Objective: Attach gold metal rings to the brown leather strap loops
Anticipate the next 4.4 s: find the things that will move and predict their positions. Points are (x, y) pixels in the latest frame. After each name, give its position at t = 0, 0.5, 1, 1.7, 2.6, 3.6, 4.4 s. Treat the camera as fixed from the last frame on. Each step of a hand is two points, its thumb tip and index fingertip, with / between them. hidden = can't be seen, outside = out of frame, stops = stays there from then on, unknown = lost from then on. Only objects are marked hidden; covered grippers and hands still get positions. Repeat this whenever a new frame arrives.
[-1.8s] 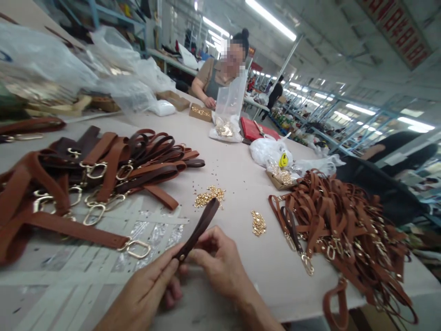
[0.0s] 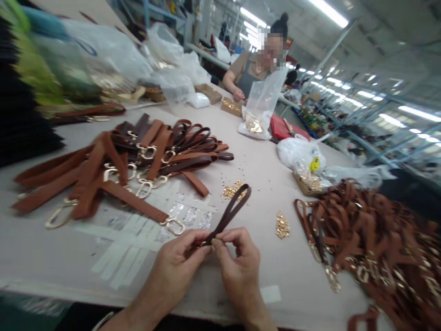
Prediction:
dark brown leather strap loop: (229, 213) (268, 218) (300, 230) stops
dark brown leather strap loop: hidden hidden hidden hidden (173, 169) (211, 210) (233, 217)
left hand: (208, 246)/(211, 239) (207, 235)/(209, 225) (162, 175)/(165, 174) (168, 175)/(169, 177) (188, 204)/(187, 189) (204, 247)/(214, 221) (205, 247)/(212, 229)
right hand: (218, 243)/(221, 244) (263, 241)/(270, 230) unknown

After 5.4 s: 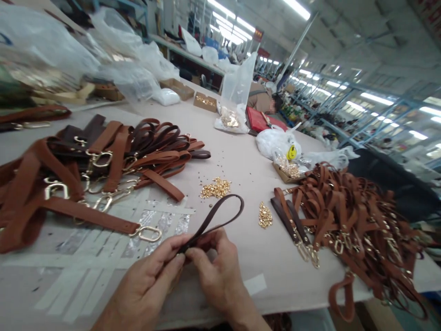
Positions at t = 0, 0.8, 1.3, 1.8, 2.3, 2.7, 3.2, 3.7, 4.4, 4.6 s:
dark brown leather strap loop: (214, 221) (203, 220) (207, 219) (205, 218) (238, 221) (266, 216) (291, 212) stops
tan leather strap with clasp: (90, 216) (90, 216) (90, 216) (90, 216) (90, 216) (97, 225) (124, 232) (120, 234) stops
bunch of dark brown straps: hidden hidden hidden hidden hidden hidden hidden (142, 131) (177, 138) (187, 142)
left hand: (188, 256)/(191, 236) (193, 255)/(186, 245) (193, 253)/(194, 247) (183, 257)/(192, 250) (200, 258)/(209, 253) (77, 218)/(101, 209) (106, 240)/(138, 234) (149, 148)/(131, 120) (173, 143)/(171, 136) (183, 146)/(179, 142)
right hand: (190, 252)/(194, 245) (263, 222)/(256, 221) (209, 248)/(211, 243) (201, 251)/(197, 258) (230, 244)/(239, 231) unknown

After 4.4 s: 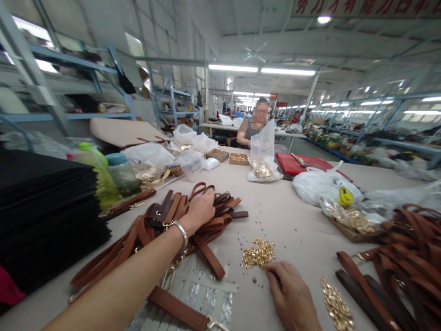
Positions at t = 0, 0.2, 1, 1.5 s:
bunch of dark brown straps: (220, 200) (228, 201) (242, 213) (190, 171)
left hand: (218, 205)/(216, 198) (226, 206)/(222, 202) (246, 214)/(245, 207) (197, 165)/(198, 165)

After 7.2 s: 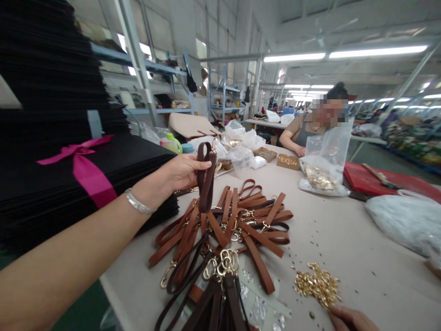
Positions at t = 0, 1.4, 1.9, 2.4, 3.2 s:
handful of dark brown straps: hidden (265, 193) (256, 188) (268, 221) (251, 196)
left hand: (212, 167)/(214, 165) (263, 197)/(262, 190) (256, 190)/(253, 185) (262, 222)/(259, 218) (260, 198)/(258, 200)

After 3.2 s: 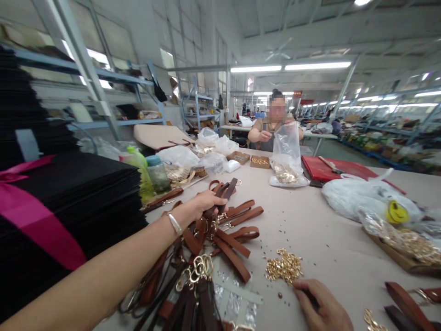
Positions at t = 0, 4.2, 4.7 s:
handful of dark brown straps: (220, 200) (130, 281) (143, 275)
left hand: (229, 200)/(228, 202) (126, 292)/(140, 272) (155, 271)/(169, 266)

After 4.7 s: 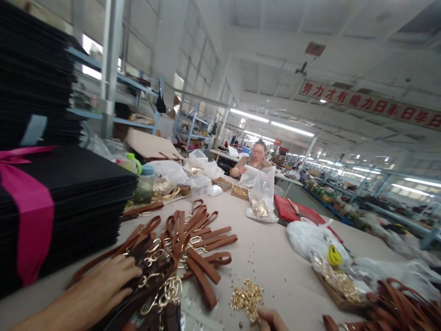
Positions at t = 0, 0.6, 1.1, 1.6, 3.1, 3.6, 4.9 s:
dark brown leather strap loop: hidden (132, 268) (215, 318) outside (251, 325) outside outside
left hand: (128, 287)/(142, 283) (160, 266)/(161, 262) (241, 311)/(242, 289) (263, 316)/(267, 323) (257, 330)/(263, 316) outside/(271, 319) outside

